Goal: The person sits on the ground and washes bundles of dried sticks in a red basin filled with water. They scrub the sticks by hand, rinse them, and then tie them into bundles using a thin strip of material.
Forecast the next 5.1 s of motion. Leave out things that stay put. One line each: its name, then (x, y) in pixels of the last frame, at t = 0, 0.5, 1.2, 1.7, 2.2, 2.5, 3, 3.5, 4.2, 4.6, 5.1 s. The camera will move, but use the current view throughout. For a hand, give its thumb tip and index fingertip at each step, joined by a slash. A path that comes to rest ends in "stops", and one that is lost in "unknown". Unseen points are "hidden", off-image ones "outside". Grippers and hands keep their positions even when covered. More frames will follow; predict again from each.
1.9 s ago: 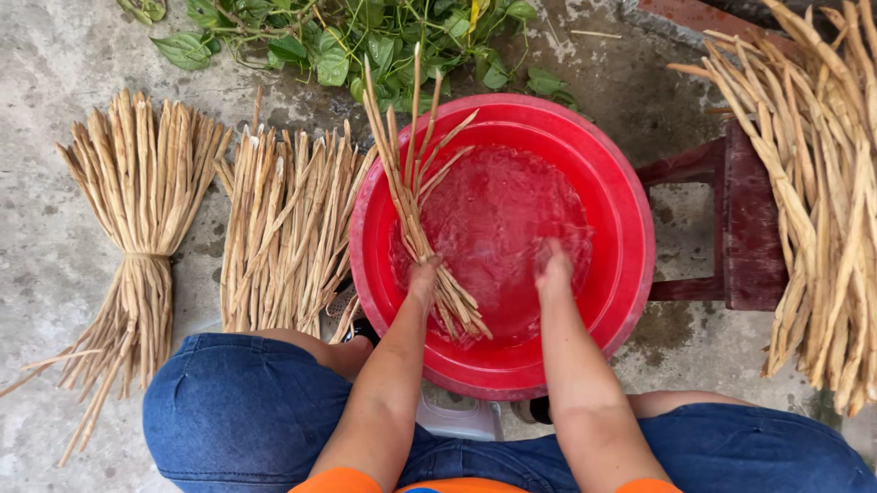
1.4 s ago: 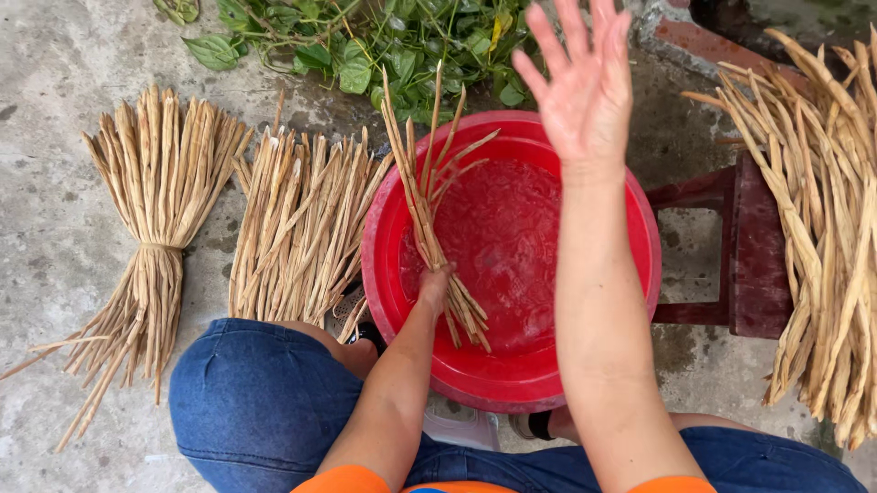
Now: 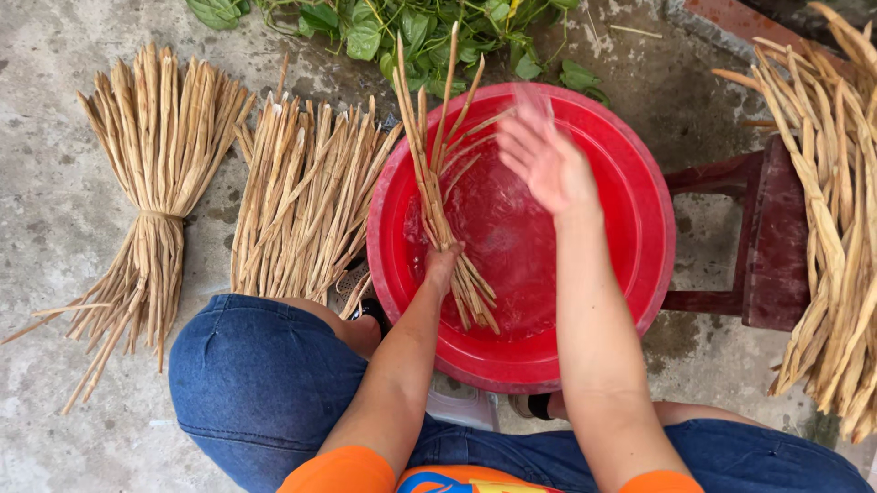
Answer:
small bunch of dried sticks: (432, 199) (434, 205) (435, 206) (454, 181) (461, 174) (523, 159) (517, 207) (510, 218) (505, 214) (532, 172) (556, 169)
left hand: (466, 239)/(452, 236) (465, 245)/(457, 238) (464, 245)/(464, 244) (490, 228)/(479, 216) (492, 211)/(486, 194) (532, 207)/(516, 189) (525, 255)/(512, 253) (508, 275)/(507, 283) (514, 274)/(493, 270) (552, 200)/(552, 197) (578, 239)/(567, 225)
right hand: (549, 123)/(519, 109) (580, 236)/(572, 237) (580, 244)/(572, 246) (639, 121)/(635, 96) (493, 225)/(492, 207) (493, 232)/(499, 213) (508, 262)/(506, 254) (483, 292)/(480, 283) (490, 282)/(482, 280) (597, 222)/(570, 213) (597, 223)/(562, 224)

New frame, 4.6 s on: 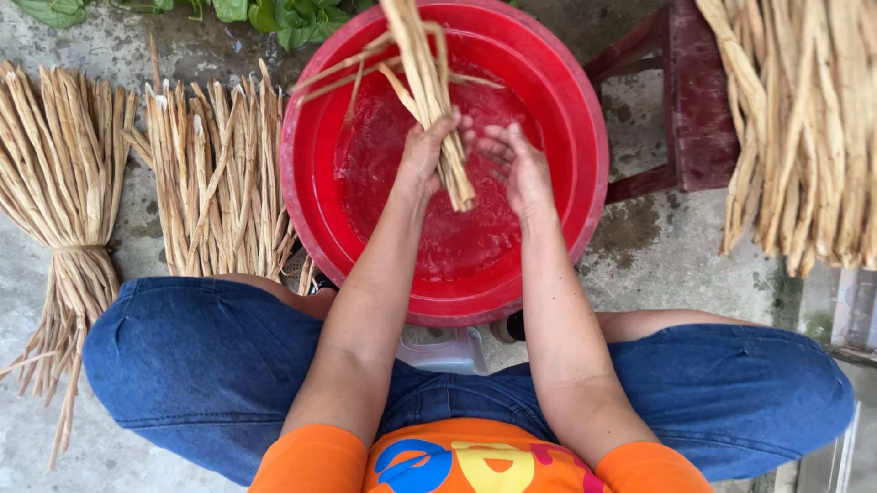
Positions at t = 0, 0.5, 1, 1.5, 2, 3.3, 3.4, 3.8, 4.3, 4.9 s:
small bunch of dried sticks: (429, 89) (450, 77) (466, 109) (464, 157) (421, 152) (848, 63) (809, 84) hidden hidden hidden
large bundle of dried sticks: (795, 82) (795, 82) (795, 82) (795, 82) (795, 82) (795, 82) (795, 82) (795, 82) (775, 86) (762, 72)
left hand: (458, 114)/(460, 111) (496, 148)/(484, 137) (465, 215)/(448, 209) (432, 209)/(413, 219) (407, 77)/(408, 73) (581, 88)/(577, 86) (624, 103)/(618, 92) (744, 125)/(700, 99) (780, 100)/(688, 92) (772, 102)/(704, 104)
right hand: (505, 122)/(482, 123) (507, 123)/(476, 137) (434, 179)/(437, 173) (414, 232)/(408, 237) (453, 189)/(456, 183) (815, 145)/(839, 122) (788, 151)/(870, 98) (716, 154)/(824, 110) (755, 155)/(835, 110) (775, 124)/(767, 96)

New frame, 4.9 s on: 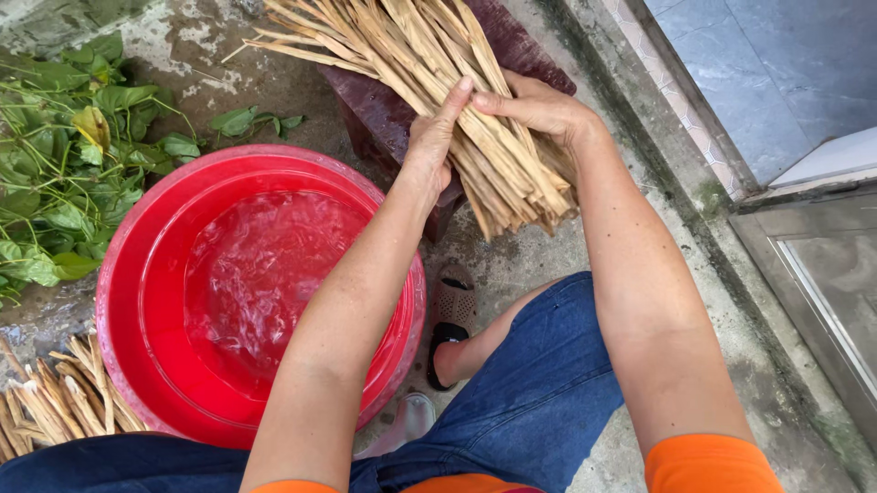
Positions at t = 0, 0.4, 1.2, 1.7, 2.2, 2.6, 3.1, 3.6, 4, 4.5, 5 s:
large bundle of dried sticks: (432, 75) (437, 74) (444, 23) (434, 17) (365, 8) (367, 95) (363, 99) (378, 90) (373, 93) (387, 95) (388, 97)
left hand: (465, 86)/(454, 101) (442, 78)/(436, 64) (464, 54)/outside (452, 64)/outside (385, 26)/(410, 21) (406, 89)/(451, 84) (418, 100)/(431, 108) (424, 173)/(400, 157) (452, 160)/(473, 29) (448, 176)/(464, 56) (442, 175)/(462, 58)
right hand: (476, 102)/(484, 71) (449, 113)/(450, 31) (447, 57)/(452, 11) (441, 78)/(449, 14) (415, 81)/outside (432, 130)/(416, 31) (446, 149)/(423, 36) (442, 145)/(419, 38) (463, 152)/(457, 66) (605, 63)/(578, 42) (573, 97)/(558, 61)

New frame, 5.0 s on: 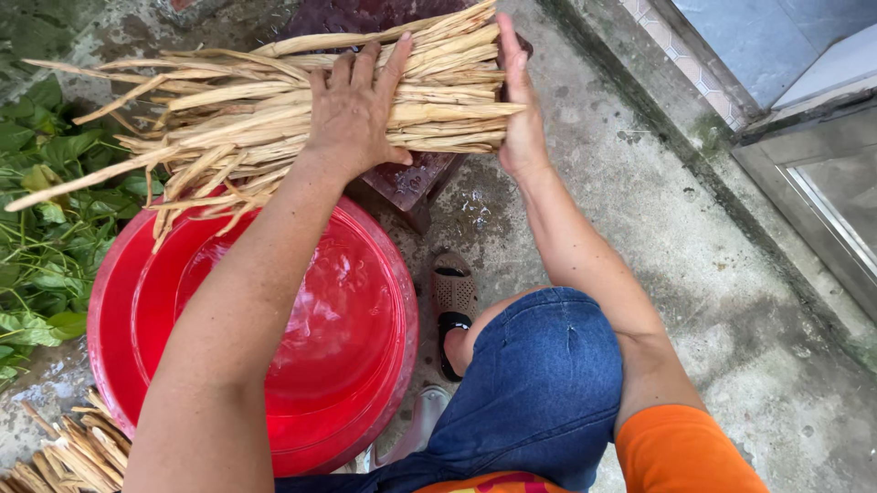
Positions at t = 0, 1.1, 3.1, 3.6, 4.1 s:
large bundle of dried sticks: (315, 110) (323, 107) hidden (326, 97) (332, 119)
flat dried tying strip: hidden hidden outside (432, 100) (414, 72)
left hand: (410, 170)/(402, 37) (411, 144)/(396, 41) unknown
right hand: (534, 60)/(513, 17) (519, 146)/(521, 121) (634, 8)/outside (536, 186)/(537, 168) (390, 15)/outside

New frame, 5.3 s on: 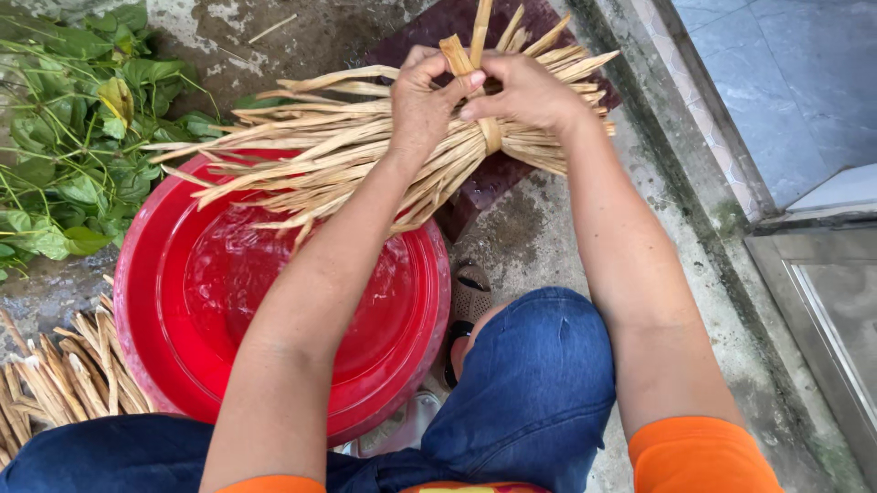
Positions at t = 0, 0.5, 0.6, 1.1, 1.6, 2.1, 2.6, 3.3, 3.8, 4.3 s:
large bundle of dried sticks: (384, 144) (224, 127) (209, 156) (274, 148) (406, 119) (399, 128) (399, 123) (408, 116) (407, 122) (405, 123)
flat dried tying strip: (488, 126) (385, 89) (359, 111) (398, 112) (491, 108) (490, 126) (487, 128) (487, 129) (490, 137) (488, 126)
left hand: (483, 77)/(476, 67) (414, 107)/(347, 12) (383, 122)/(339, 72) (416, 100)/(392, 81) (500, 94)/(484, 83) (496, 99)/(487, 90) (492, 101)/(488, 87) (486, 104)/(492, 99) (505, 117)/(490, 101) (490, 89)/(478, 88)
right hand: (464, 111)/(457, 70) (359, 47)/(375, 60) (336, 61)/(355, 84) (382, 61)/(377, 33) (549, 55)/(554, 73) (492, 93)/(502, 68) (493, 81)/(496, 107) (493, 101)/(503, 119) (479, 93)/(509, 81) (503, 91)/(513, 92)

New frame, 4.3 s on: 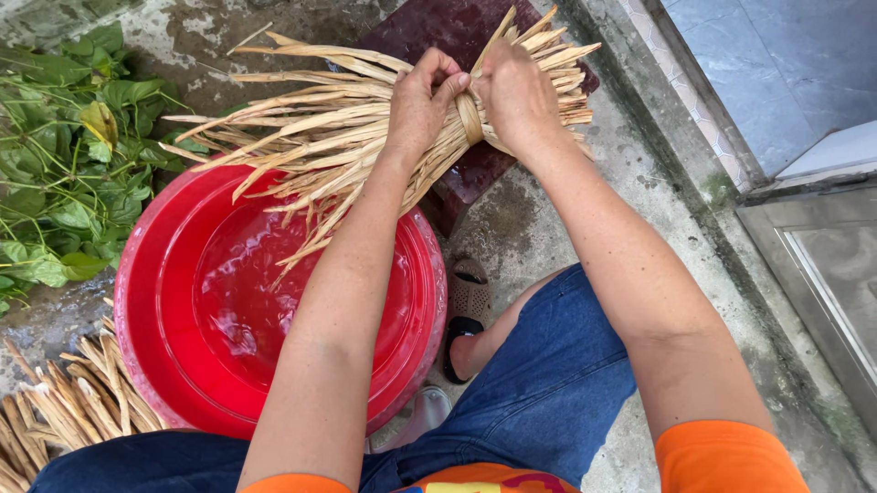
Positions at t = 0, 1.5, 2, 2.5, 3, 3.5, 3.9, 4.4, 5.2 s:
large bundle of dried sticks: (384, 123) (380, 127) (377, 130) (373, 129) (377, 123) (217, 71) (82, 159) (144, 115) (222, 130)
flat dried tying strip: (470, 119) (479, 118) (473, 122) (466, 112) (465, 108) (281, 85) outside (38, 17) (218, 87)
left hand: (468, 81)/(456, 81) (464, 114)/(460, 98) (468, 120)/(454, 100) (457, 110)/(445, 102) (463, 160)/(447, 51) (259, 0)/outside outside (197, 189)/(66, 83) (260, 181)/(199, 140)
right hand: (482, 82)/(492, 82) (475, 88)/(477, 95) (474, 100)/(479, 37) (485, 111)/(478, 74) (531, 23)/(532, 7) (401, 88)/outside (235, 255)/(192, 71) (216, 194)/(188, 97) (254, 214)/(228, 121)

